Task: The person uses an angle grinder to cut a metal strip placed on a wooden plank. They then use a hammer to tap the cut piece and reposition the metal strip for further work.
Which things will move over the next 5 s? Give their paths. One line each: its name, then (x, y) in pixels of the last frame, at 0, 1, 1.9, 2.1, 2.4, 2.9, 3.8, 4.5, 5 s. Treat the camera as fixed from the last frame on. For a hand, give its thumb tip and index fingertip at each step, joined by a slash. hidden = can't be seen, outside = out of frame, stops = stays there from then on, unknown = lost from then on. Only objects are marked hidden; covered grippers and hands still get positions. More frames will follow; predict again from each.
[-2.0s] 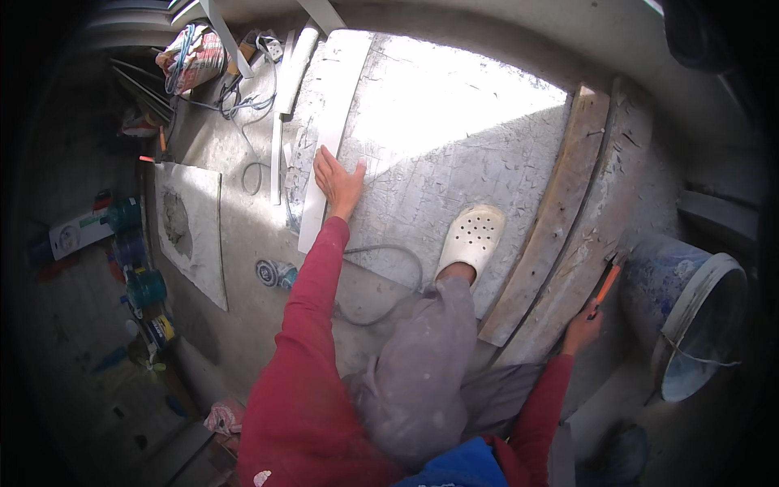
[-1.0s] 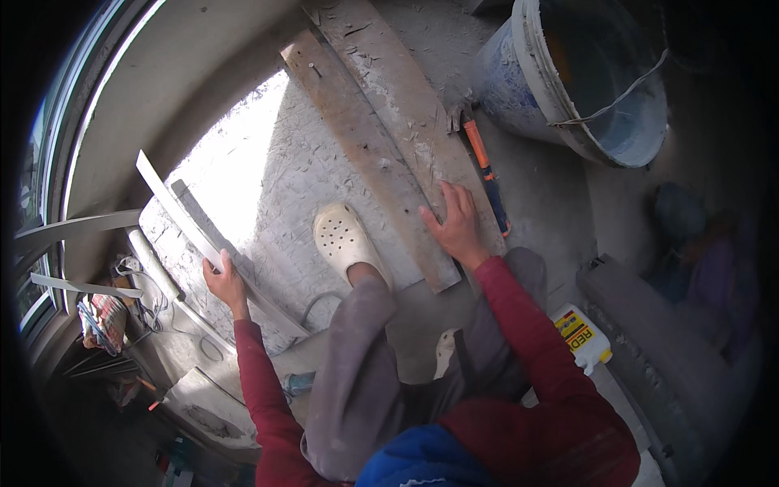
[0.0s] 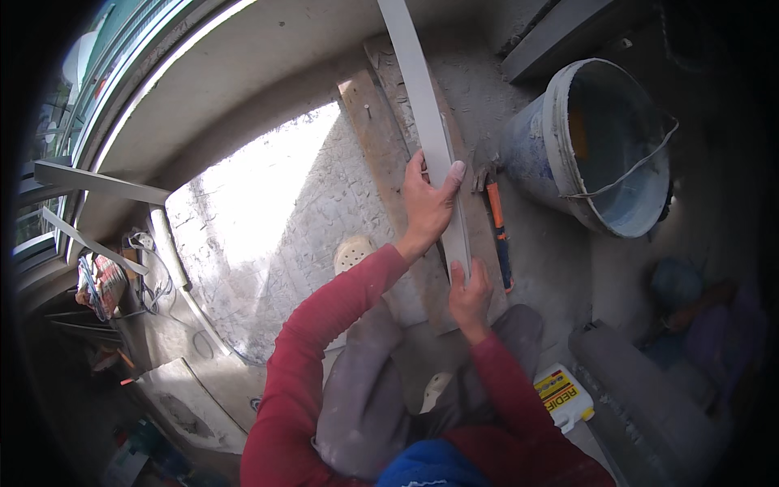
long white strip: (432, 134) (414, 161) (411, 157) (410, 158) (412, 159) (420, 160) (206, 282) (228, 282) (226, 281)
wide wooden plank: (463, 195) (463, 195) (455, 165) (451, 169) (448, 176) (447, 183) stops
left hand: (459, 165)/(433, 150) (415, 183)/(368, 167) (408, 187)/(367, 167) (408, 186)/(368, 167) (409, 186)/(368, 166) (399, 190)/(358, 171) (214, 273)/(205, 282) (246, 277)/(227, 294) (405, 202)/(393, 174)
right hand: (452, 265)/(461, 261) (446, 256)/(453, 259) (439, 253)/(443, 250) (436, 250)/(445, 242) (436, 249)/(447, 238) (459, 268)/(463, 267) (433, 243)/(437, 231) (485, 241)/(503, 226) (490, 228)/(505, 222)

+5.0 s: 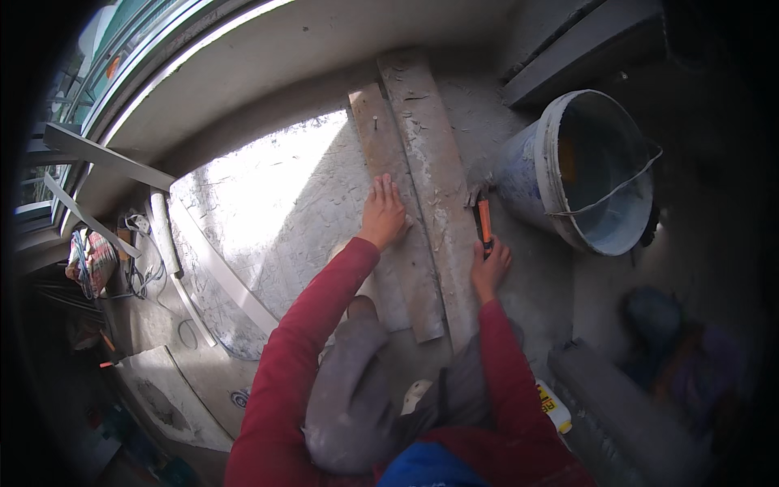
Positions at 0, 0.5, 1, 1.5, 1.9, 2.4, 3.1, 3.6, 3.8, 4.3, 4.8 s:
orange-handled claw hammer: (486, 231) (485, 229) (492, 228) (421, 152) (418, 128) (447, 111) (401, 147) (406, 141) (526, 144) (538, 146) (481, 170)
left hand: (400, 211)/(391, 184) (392, 208)/(391, 182) (400, 187)/(378, 171) (381, 165)/(360, 163) stops
right hand: (478, 243)/(493, 239) (476, 239)/(492, 239) (488, 243)/(495, 249) (431, 175)/(433, 193) (436, 154)/(435, 181) (459, 147)/(450, 169) (415, 154)/(418, 177) (414, 145)/(418, 173) (486, 184)/(453, 173) (479, 177)/(444, 169) (447, 173)/(430, 183)

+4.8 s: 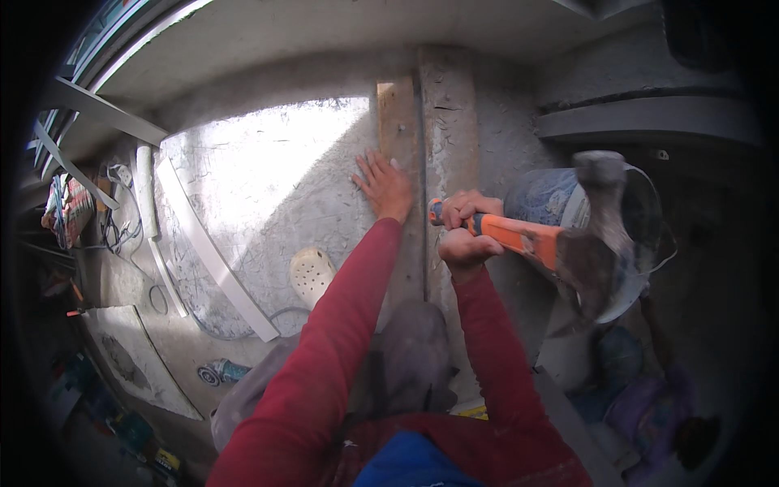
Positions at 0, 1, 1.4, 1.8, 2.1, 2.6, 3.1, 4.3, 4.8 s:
orange-handled claw hammer: (517, 235) (419, 174) (482, 199) (629, 251) (474, 160) (498, 152) (511, 135) (458, 177) (448, 167)
right hand: (477, 217)/(450, 212) (433, 190)/(429, 202) (465, 207)/(449, 200) (565, 243)/(506, 199) (484, 171)/(459, 199) (508, 181)/(477, 195) (521, 178)/(481, 193) (478, 200)/(453, 194) (458, 188)/(446, 193)

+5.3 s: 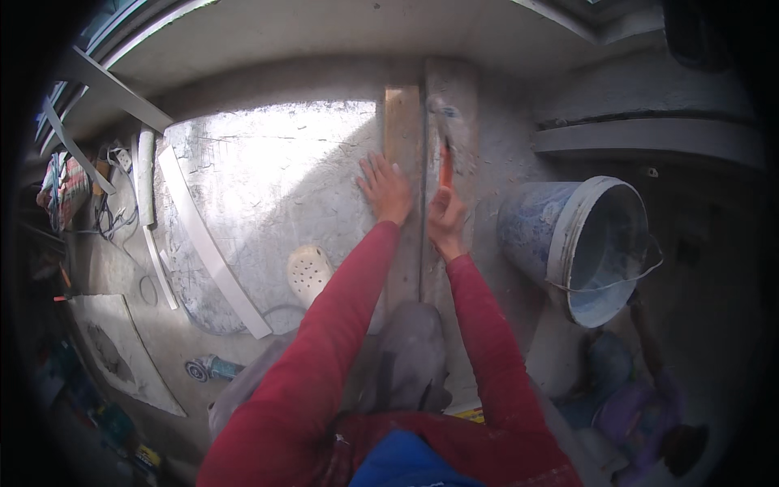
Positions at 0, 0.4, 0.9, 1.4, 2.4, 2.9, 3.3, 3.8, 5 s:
orange-handled claw hammer: (446, 174) (502, 195) (487, 324) (492, 329) (491, 332) (491, 332) (491, 332) (492, 330) (577, 342)
wide wooden plank: (465, 189) (465, 189) (465, 189) (465, 189) (446, 241) (433, 265) (431, 261) (442, 221) (442, 221)
right hand: (462, 194)/(450, 198) (489, 200)/(454, 188) (483, 326)/(478, 337) (475, 335)/(490, 339) (432, 326)/(453, 321) (438, 327)/(451, 324) (440, 325)/(451, 324) (477, 332)/(490, 336) (533, 328)/(513, 290)

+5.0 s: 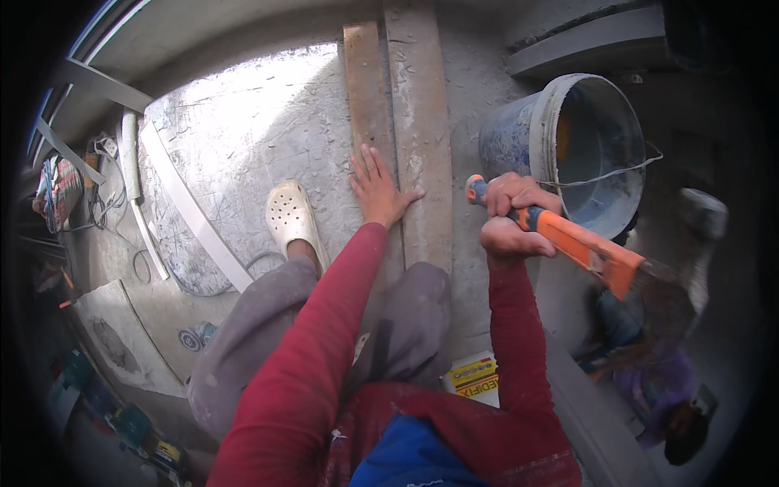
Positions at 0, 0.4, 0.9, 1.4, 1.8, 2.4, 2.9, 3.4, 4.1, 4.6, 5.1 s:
orange-handled claw hammer: (578, 243) (567, 192) (540, 187) (511, 93) (441, 56) (443, 99) (482, 266) stops
wide wooden plank: (426, 164) (426, 164) (426, 164) (426, 164) (426, 164) (426, 164) (426, 164) (422, 192) (415, 177) (413, 210) (413, 210)
right hand: (522, 229)/(494, 193) (531, 226)/(501, 212) (512, 216)/(487, 200) (516, 131)/(482, 146) (439, 58)/(444, 86) (449, 115)/(449, 143) (478, 273)/(483, 285) (422, 278)/(447, 268) (395, 289)/(418, 274) (393, 300)/(401, 281) (370, 292)/(400, 272)

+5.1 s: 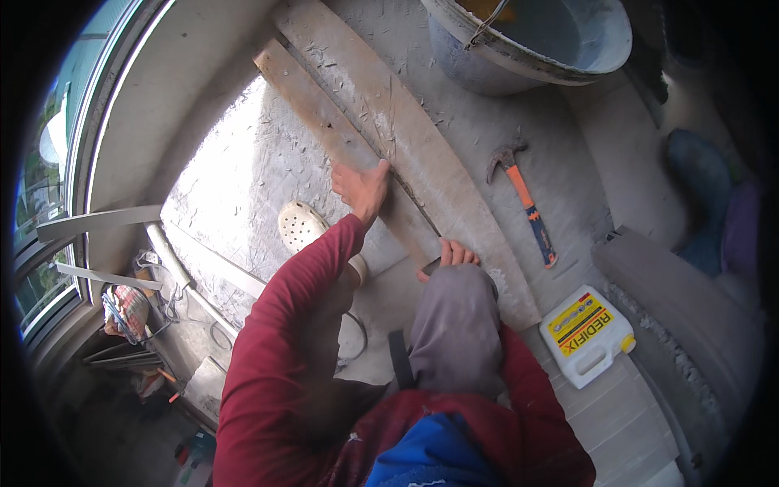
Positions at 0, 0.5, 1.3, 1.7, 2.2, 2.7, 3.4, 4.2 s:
metal nail: hidden hidden (566, 264) (565, 259) (509, 173) hidden hidden hidden
left hand: (386, 163)/(332, 162) (385, 164)/(330, 163) (381, 201)/(354, 146) (370, 199)/(358, 148) (351, 201)/(336, 171) (333, 218)/(319, 182) (344, 214)/(333, 156) (231, 373)/(231, 334)
right hand: (423, 272)/(444, 238) (423, 274)/(441, 241) (556, 265)/(560, 268) (560, 264)/(561, 266) (514, 194)/(516, 174) (516, 264)/(536, 254) (480, 254)/(498, 244) (380, 389)/(393, 375)

